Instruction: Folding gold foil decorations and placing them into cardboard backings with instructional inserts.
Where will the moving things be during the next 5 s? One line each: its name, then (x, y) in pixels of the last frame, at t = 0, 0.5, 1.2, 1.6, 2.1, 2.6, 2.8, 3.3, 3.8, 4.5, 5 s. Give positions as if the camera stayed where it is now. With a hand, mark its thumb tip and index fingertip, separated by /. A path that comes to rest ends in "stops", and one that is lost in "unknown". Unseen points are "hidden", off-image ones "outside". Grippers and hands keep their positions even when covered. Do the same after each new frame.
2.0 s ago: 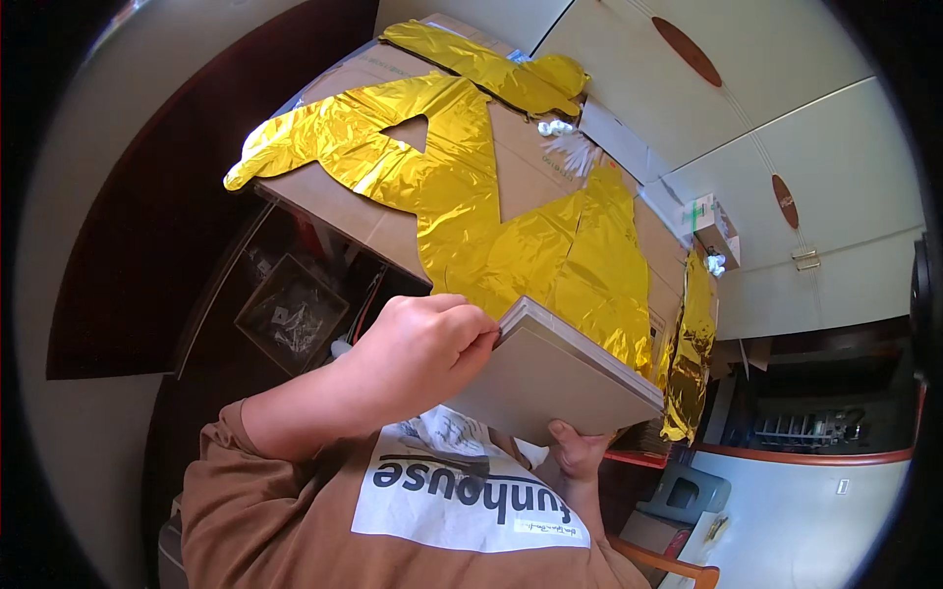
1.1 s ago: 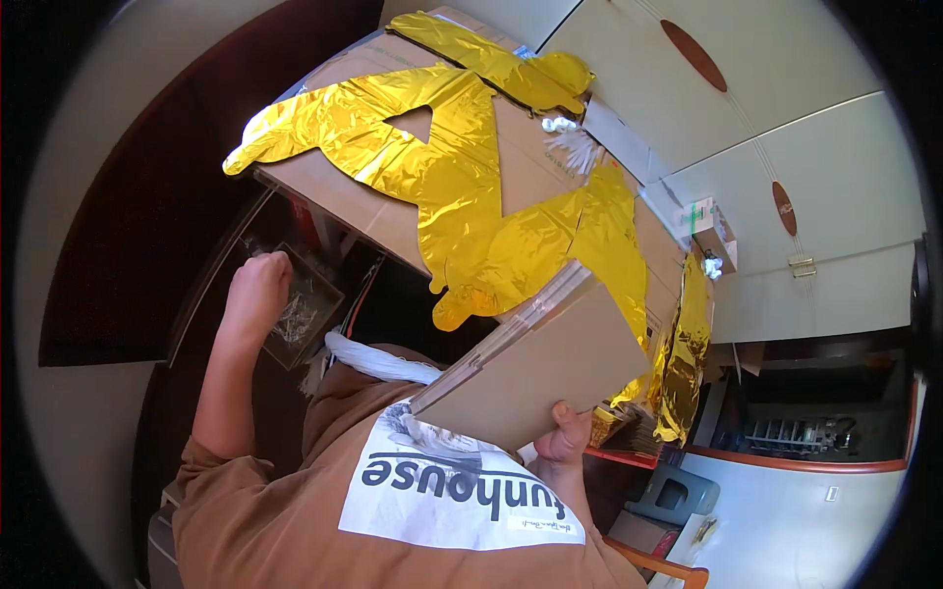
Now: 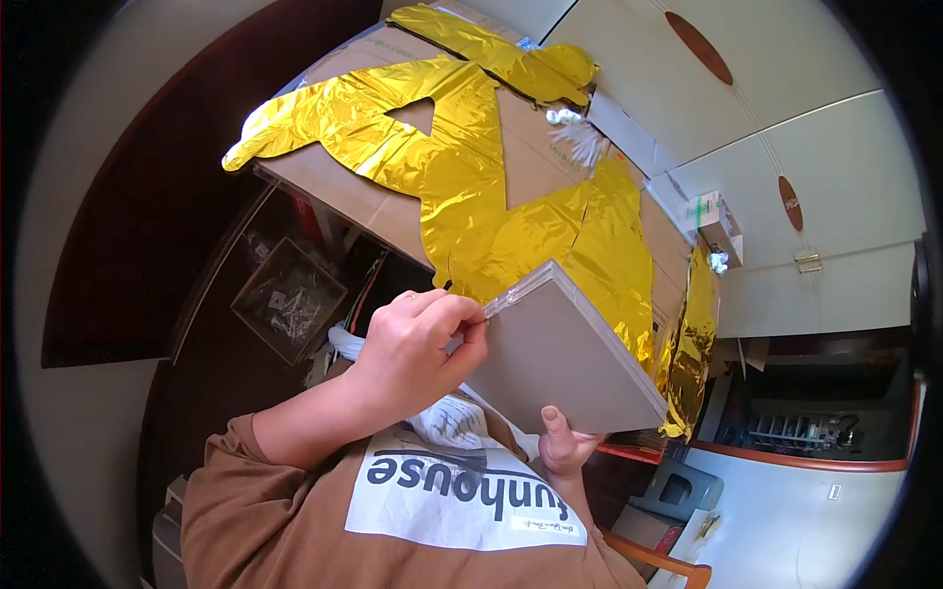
thick stack of printed FALL insert cards with grey backs: (557, 353) (538, 354) (537, 334) (522, 332) (528, 334) (509, 341) (520, 344) (528, 369) (530, 357) (533, 368) (528, 375)
strip of clear tape: hidden hidden hidden hidden hidden (431, 304) (431, 304) (457, 375) (481, 326) (468, 345) (464, 351)
left hand: (471, 328)/(472, 317) (456, 317)/(451, 309) (436, 317)/(439, 303) (427, 301)/(426, 291) (433, 313)/(434, 305) (355, 275)/(357, 266) (308, 262)/(310, 252) (469, 353)/(473, 355) (473, 335)/(476, 311) (455, 362)/(452, 347) (456, 371)/(448, 356)
right hand: (547, 408)/(571, 383) (537, 405)/(552, 383) (530, 392)/(549, 362) (526, 391)/(547, 354) (524, 392)/(548, 364) (517, 389)/(531, 354) (533, 394)/(545, 351) (541, 409)/(547, 358) (539, 397)/(548, 350) (536, 411)/(549, 378) (538, 410)/(548, 384)

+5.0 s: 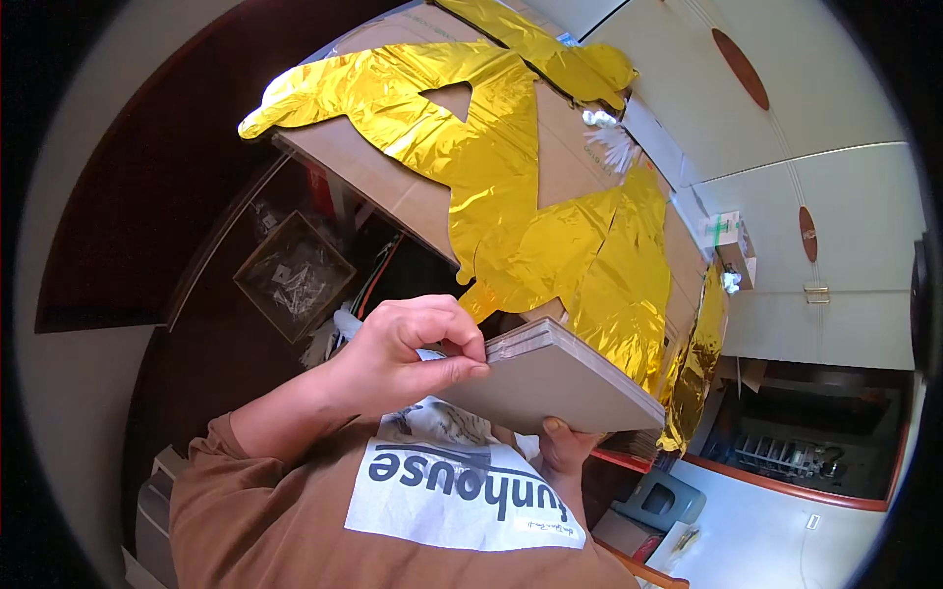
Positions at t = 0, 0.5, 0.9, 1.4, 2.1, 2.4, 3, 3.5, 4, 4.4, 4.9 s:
thick stack of printed FALL insert cards with grey backs: (542, 381) (546, 380) (526, 383) (531, 388) (531, 396) (534, 393) (535, 375) (559, 370) (548, 361) stops
strip of clear tape: (489, 358) (475, 359) (464, 370) (459, 380) (461, 402) (449, 404) (432, 401) (341, 261) hidden hidden hidden
left hand: (477, 377)/(471, 362) (473, 376)/(472, 355) (456, 379)/(455, 366) (453, 390)/(453, 369) (448, 403)/(446, 391) (445, 398)/(446, 392) (457, 393)/(444, 388) (338, 266)/(328, 264) (333, 248)/(309, 245) (462, 378)/(467, 346) (298, 283)/(301, 250)
right hand: (548, 417)/(561, 392) (546, 420)/(562, 390) (535, 427)/(551, 393) (539, 432)/(552, 398) (537, 437)/(557, 396) (535, 435)/(550, 395) (533, 426)/(548, 380) (572, 409)/(575, 371) (560, 402)/(568, 361) stops

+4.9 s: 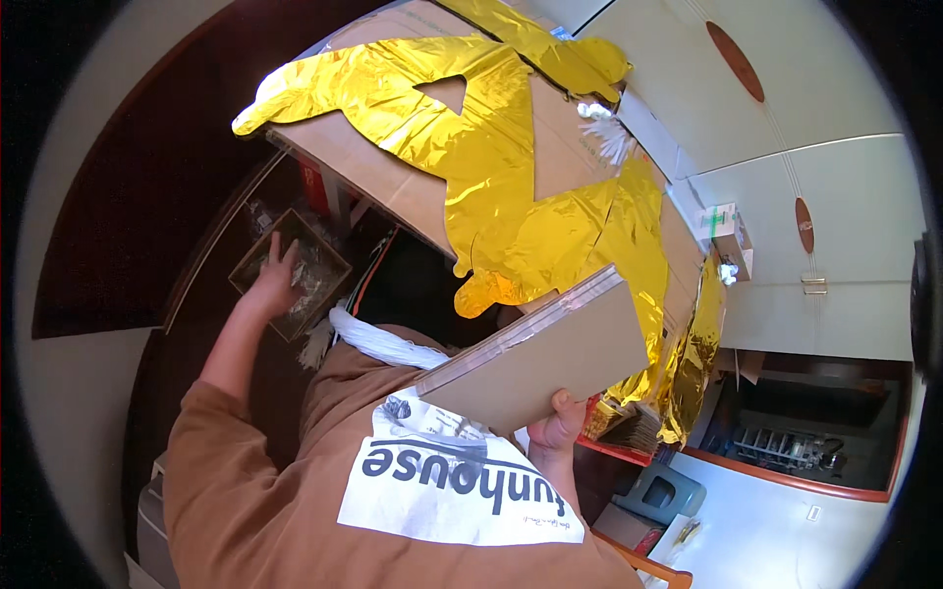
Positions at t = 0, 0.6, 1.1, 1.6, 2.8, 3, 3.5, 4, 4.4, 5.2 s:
thick stack of printed FALL insert cards with grey backs: (548, 355) (551, 348) (560, 349) (563, 358) (561, 372) (554, 364) (555, 359) (536, 334) (544, 354) (539, 372)
left hand: (294, 281)/(297, 248) (480, 330)/(485, 321) (466, 318)/(471, 306) (477, 338)/(480, 339) (484, 287)/(482, 282) (496, 299)/(495, 291) (506, 316)/(506, 315) (498, 317)/(510, 315) (506, 343)/(528, 355) (484, 356)/(508, 359)
right hand: (559, 396)/(567, 352) (546, 398)/(566, 370) (573, 395)/(580, 356) (557, 405)/(578, 373) (559, 413)/(579, 373) (562, 409)/(574, 364) (551, 407)/(569, 369) (558, 384)/(561, 341) (574, 405)/(562, 355) (565, 397)/(547, 336)

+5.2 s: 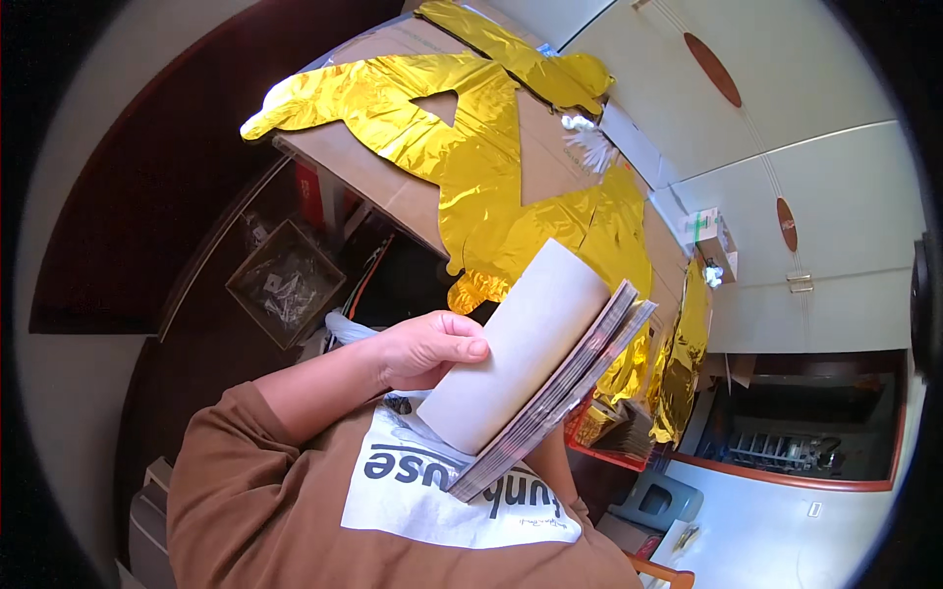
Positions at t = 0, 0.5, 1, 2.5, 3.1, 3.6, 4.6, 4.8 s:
thick stack of printed FALL insert cards with grey backs: (530, 365) (479, 334) (509, 354) (591, 332) (599, 313) (580, 302) (581, 316) (580, 313)
left hand: (477, 345)/(500, 351) (415, 311)/(440, 311) (429, 334)/(450, 333) (544, 352)/(545, 310) (557, 335)/(555, 294) (538, 302)/(534, 274) (540, 354)/(534, 305) (533, 354)/(529, 313)
right hand: (557, 391)/(537, 334) (534, 364)/(507, 314) (538, 359)/(507, 326) (670, 416)/(650, 362) (631, 383)/(648, 357) (677, 420)/(685, 402) (608, 363)/(606, 338) (600, 367)/(597, 335)

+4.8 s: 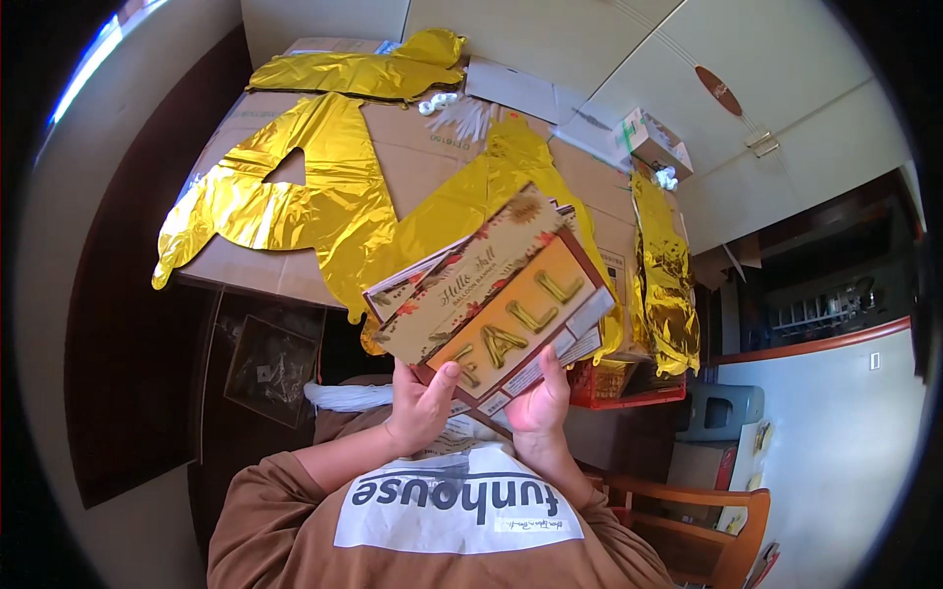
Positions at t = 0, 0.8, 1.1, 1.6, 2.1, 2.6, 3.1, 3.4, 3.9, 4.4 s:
thick stack of printed FALL insert cards with grey backs: (497, 300) (459, 375) (469, 377) (472, 372) (478, 379) (481, 368) (484, 374) (483, 375) (479, 366) (572, 286)
left hand: (459, 364)/(441, 324) (390, 407)/(433, 389) (404, 405)/(452, 386) (414, 394)/(450, 367) (426, 375)/(444, 361) (408, 361)/(431, 353) (413, 384)/(433, 372) (423, 394)/(434, 371) (418, 425)/(442, 383) (511, 327)/(502, 270)
right hand: (541, 345)/(534, 309) (539, 374)/(495, 344) (543, 368)/(497, 334) (535, 368)/(499, 332) (547, 385)/(521, 343) (539, 372)/(547, 334) (552, 378)/(559, 343) (553, 374)/(562, 341) (538, 390)/(538, 339) (592, 318)/(605, 276)

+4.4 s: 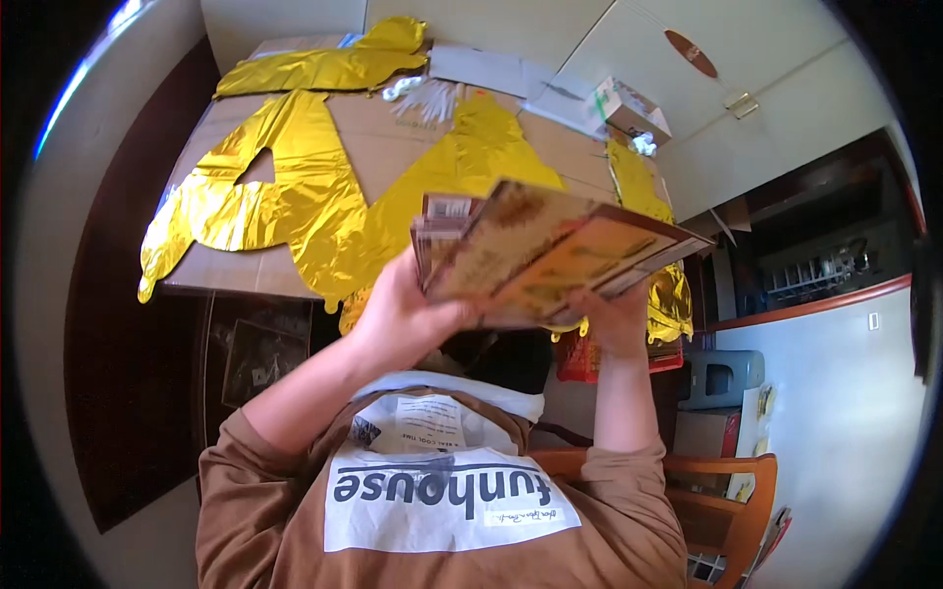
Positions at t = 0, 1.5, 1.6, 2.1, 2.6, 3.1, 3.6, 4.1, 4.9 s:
thick stack of printed FALL insert cards with grey backs: (548, 256) (532, 264) (533, 273) (498, 151) (588, 115) (588, 148) (558, 131) (476, 75) (477, 80)
thin stack of grey cardboard backings: (476, 69) (476, 69) (476, 69) (476, 69) (476, 69) (485, 72) (496, 31) (499, 34) (481, 66)
left hand: (486, 303)/(474, 246) (449, 297)/(430, 185) (419, 287)/(455, 219) (454, 150)/(450, 136) (443, 77)/(447, 59) (457, 98)/(479, 76) (460, 33)/(461, 29) (449, 39)/(463, 30) (460, 94)/(461, 74)
right hand: (572, 289)/(583, 245) (586, 319)/(590, 269) (588, 320)/(584, 269) (560, 192)/(554, 172) (636, 160)/(638, 151) (636, 186)/(634, 176) (610, 156)/(607, 147) (510, 81)/(513, 81) (506, 108)/(512, 90)

